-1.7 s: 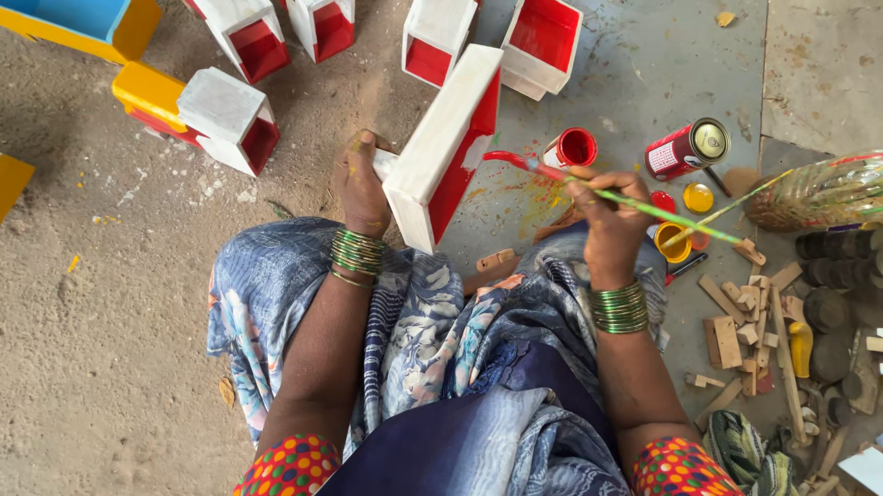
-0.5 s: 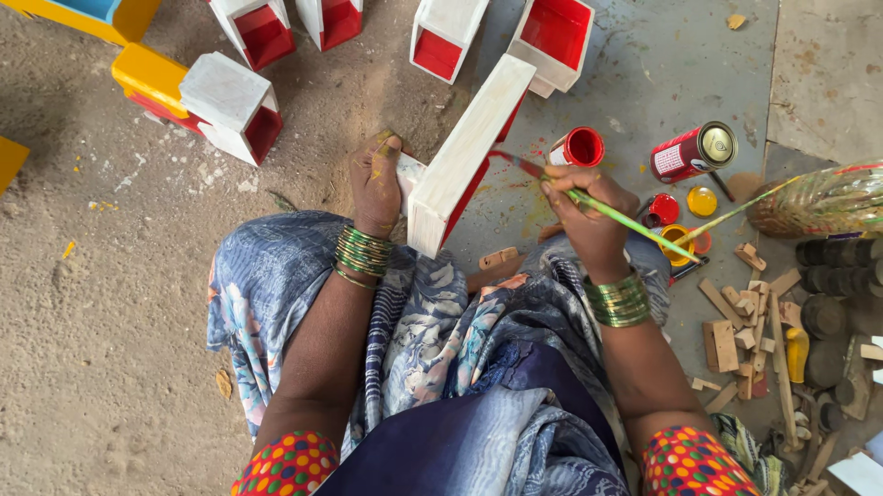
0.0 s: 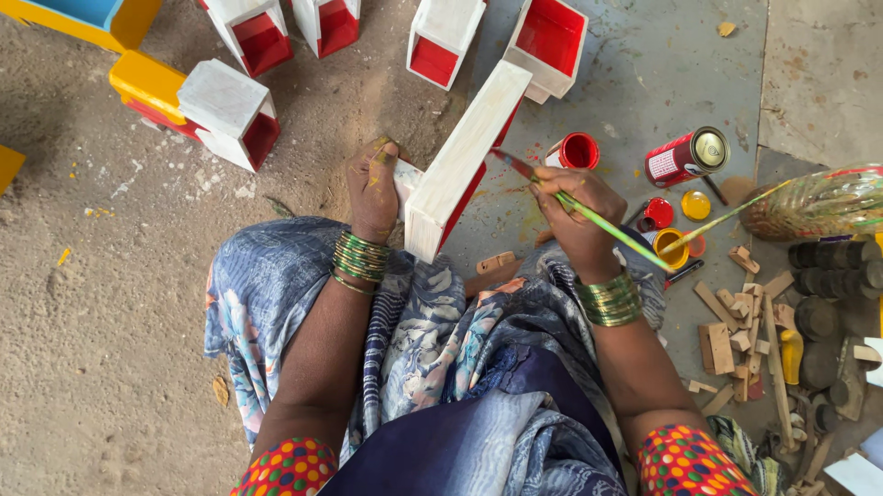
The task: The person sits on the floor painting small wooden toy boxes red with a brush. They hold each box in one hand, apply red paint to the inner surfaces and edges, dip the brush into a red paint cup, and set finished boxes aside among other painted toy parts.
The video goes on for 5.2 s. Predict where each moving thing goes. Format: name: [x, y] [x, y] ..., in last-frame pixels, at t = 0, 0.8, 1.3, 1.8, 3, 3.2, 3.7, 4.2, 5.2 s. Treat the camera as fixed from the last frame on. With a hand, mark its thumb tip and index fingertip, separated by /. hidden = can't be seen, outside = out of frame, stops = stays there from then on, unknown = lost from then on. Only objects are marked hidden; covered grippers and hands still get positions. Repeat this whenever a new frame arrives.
white wooden tray box with red interior: [464, 160] [463, 161] [463, 160] [462, 157] [450, 134] [480, 169] [507, 201] [482, 166] [494, 186]
green-handled paintbrush: [582, 209] [575, 213] [580, 198] [588, 207] [706, 211] [693, 182] [665, 177] [656, 211] [530, 256]
left hand: [392, 145]/[405, 166] [393, 145]/[405, 166] [393, 144]/[407, 167] [389, 143]/[401, 165] [359, 143]/[414, 129] [392, 160]/[438, 153] [400, 181]/[471, 188] [382, 147]/[446, 147] [385, 143]/[458, 147]
right hand: [534, 187]/[547, 185] [524, 198]/[535, 196] [541, 183]/[553, 180] [540, 193]/[552, 189] [690, 213]/[719, 213] [695, 196]/[713, 188] [674, 187]/[681, 182] [627, 209]/[663, 206] [469, 222]/[475, 215]

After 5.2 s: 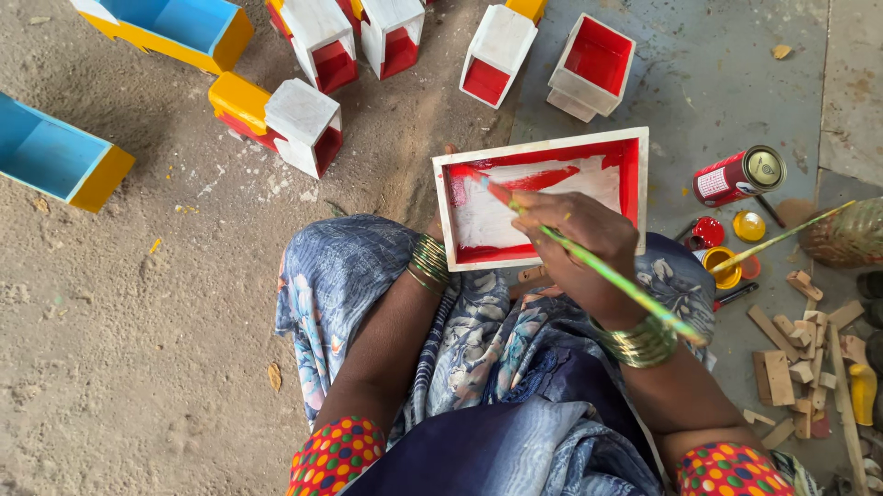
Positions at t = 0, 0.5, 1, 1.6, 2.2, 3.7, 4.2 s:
green-handled paintbrush: [582, 256] [579, 251] [676, 231] [658, 173] [673, 176] [563, 272] [586, 272]
right hand: [522, 222]/[529, 214] [523, 244]/[520, 239] [591, 219]/[597, 210] [638, 171]/[648, 170] [648, 175]/[660, 176] [526, 259]/[522, 249] [523, 262]/[526, 255]

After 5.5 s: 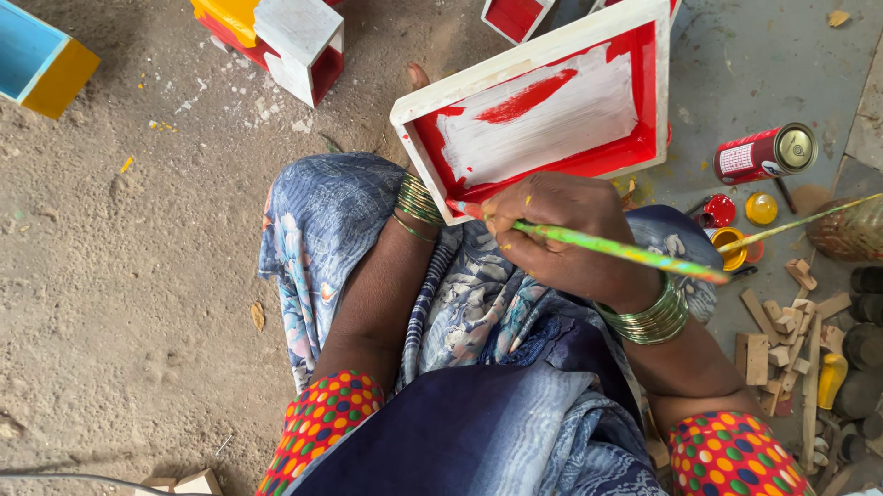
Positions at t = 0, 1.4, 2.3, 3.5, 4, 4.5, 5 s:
white wooden tray box with red interior: [535, 113] [534, 117] [529, 113] [529, 114] [533, 122] [503, 114] [480, 113]
green-handled paintbrush: [586, 241] [672, 224] [614, 236] [655, 230] [590, 227] [847, 162] [677, 140]
left hand: [406, 71]/[487, 84] [410, 74]/[499, 84] [406, 71]/[499, 78] [411, 78]/[501, 84] [421, 81]/[508, 91] [397, 72]/[478, 73] [396, 77]/[474, 87]
right hand: [492, 226]/[507, 219] [544, 202]/[565, 195] [521, 215]/[546, 210] [551, 209]/[578, 204] [528, 196]/[541, 191] [798, 141]/[833, 151] [658, 139]/[663, 136]

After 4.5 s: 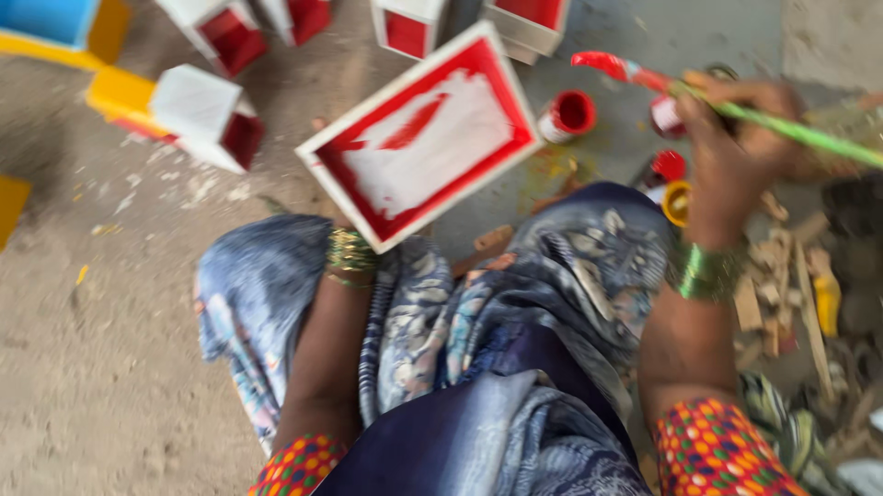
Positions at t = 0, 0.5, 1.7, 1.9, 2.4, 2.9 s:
white wooden tray box with red interior: [421, 135] [398, 140] [439, 140] stops
green-handled paintbrush: [731, 110] [599, 113] [547, 262] [474, 259] [467, 261] [469, 278]
left hand: [306, 124]/[387, 104] [304, 131]/[385, 118] [332, 133]/[405, 114] [332, 135]/[404, 115] [332, 138]/[402, 117] [331, 140]/[396, 117]
right hand: [684, 100]/[715, 103] [582, 117]/[584, 113] [463, 235]/[480, 224] [406, 227]/[423, 221] [392, 235]/[404, 227] [392, 250]/[402, 242]

